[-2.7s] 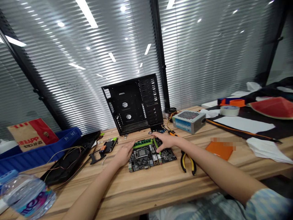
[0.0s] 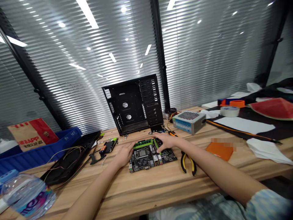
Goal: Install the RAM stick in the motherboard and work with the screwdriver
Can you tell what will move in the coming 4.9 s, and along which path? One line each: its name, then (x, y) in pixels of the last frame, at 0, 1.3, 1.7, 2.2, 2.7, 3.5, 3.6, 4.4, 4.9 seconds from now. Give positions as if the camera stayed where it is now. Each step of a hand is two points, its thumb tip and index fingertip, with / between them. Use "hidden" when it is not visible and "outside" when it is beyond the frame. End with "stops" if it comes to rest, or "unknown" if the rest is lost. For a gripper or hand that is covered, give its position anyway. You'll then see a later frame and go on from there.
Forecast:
left hand: (133, 149)/(136, 142) (132, 149)/(136, 142) (132, 149)/(137, 142) (132, 149)/(137, 142) (132, 149)/(136, 142) (132, 150)/(140, 143) (133, 150)/(140, 143) (133, 149)/(137, 147) (137, 161)/(136, 158)
right hand: (157, 154)/(150, 136) (157, 154)/(150, 137) (157, 154)/(150, 136) (157, 154)/(151, 139) (158, 154)/(150, 137) (157, 155)/(150, 137) (157, 155)/(150, 137) (154, 147)/(151, 143) (159, 161)/(159, 155)

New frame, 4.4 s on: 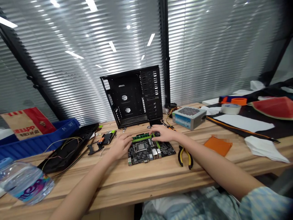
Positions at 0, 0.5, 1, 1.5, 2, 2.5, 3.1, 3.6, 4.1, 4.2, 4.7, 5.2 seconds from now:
left hand: (131, 142)/(135, 140) (134, 153)/(134, 151) (132, 165)/(130, 159) (130, 161)/(127, 156) (130, 160)/(127, 155) (129, 159)/(126, 156) (129, 157)/(125, 156) (129, 158)/(126, 156) (129, 160)/(125, 156) (129, 160)/(125, 156) (128, 160)/(123, 156) (128, 160)/(122, 156)
right hand: (152, 141)/(149, 136) (156, 154)/(157, 149) (157, 158)/(157, 149) (153, 154)/(154, 147) (154, 156)/(154, 147) (154, 154)/(154, 147) (153, 152)/(154, 146) (152, 152)/(154, 148) stops

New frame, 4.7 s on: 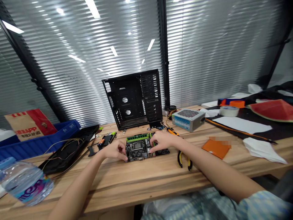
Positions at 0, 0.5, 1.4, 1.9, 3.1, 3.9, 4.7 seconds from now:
left hand: (128, 161)/(123, 157) (128, 161)/(122, 157) (128, 163)/(125, 157) (127, 161)/(126, 156) (129, 159)/(128, 155) (129, 157)/(128, 155) (130, 158)/(130, 153)

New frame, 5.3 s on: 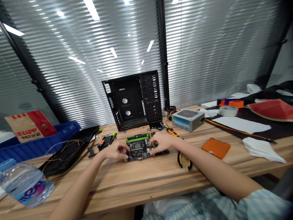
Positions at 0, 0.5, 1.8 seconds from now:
left hand: (129, 158)/(130, 154) (129, 158)/(132, 151) (126, 165)/(131, 150)

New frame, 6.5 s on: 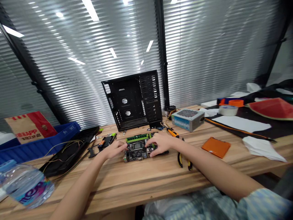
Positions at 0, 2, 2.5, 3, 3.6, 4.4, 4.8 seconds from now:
right hand: (150, 157)/(146, 147) (149, 154)/(149, 148) (148, 143)/(150, 145) (149, 147)/(146, 140) (152, 149)/(147, 142) (151, 148)/(147, 141) (146, 142)/(144, 134)

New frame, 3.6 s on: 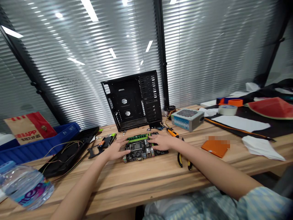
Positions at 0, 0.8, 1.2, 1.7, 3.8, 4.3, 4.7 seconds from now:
green RAM stick: (137, 137) (137, 137) (137, 137) (136, 137) (135, 136) (134, 130) (134, 127)
left hand: (130, 151)/(130, 142) (130, 147)/(130, 140) (129, 144)/(129, 138) (128, 143)/(129, 138) (127, 140)/(131, 137) (127, 141)/(130, 134) (127, 146)/(129, 133)
right hand: (152, 149)/(147, 142) (151, 148)/(147, 141) (146, 142)/(144, 134) (145, 142)/(143, 135) (145, 141)/(143, 132) (145, 139)/(142, 126) (144, 140)/(145, 121)

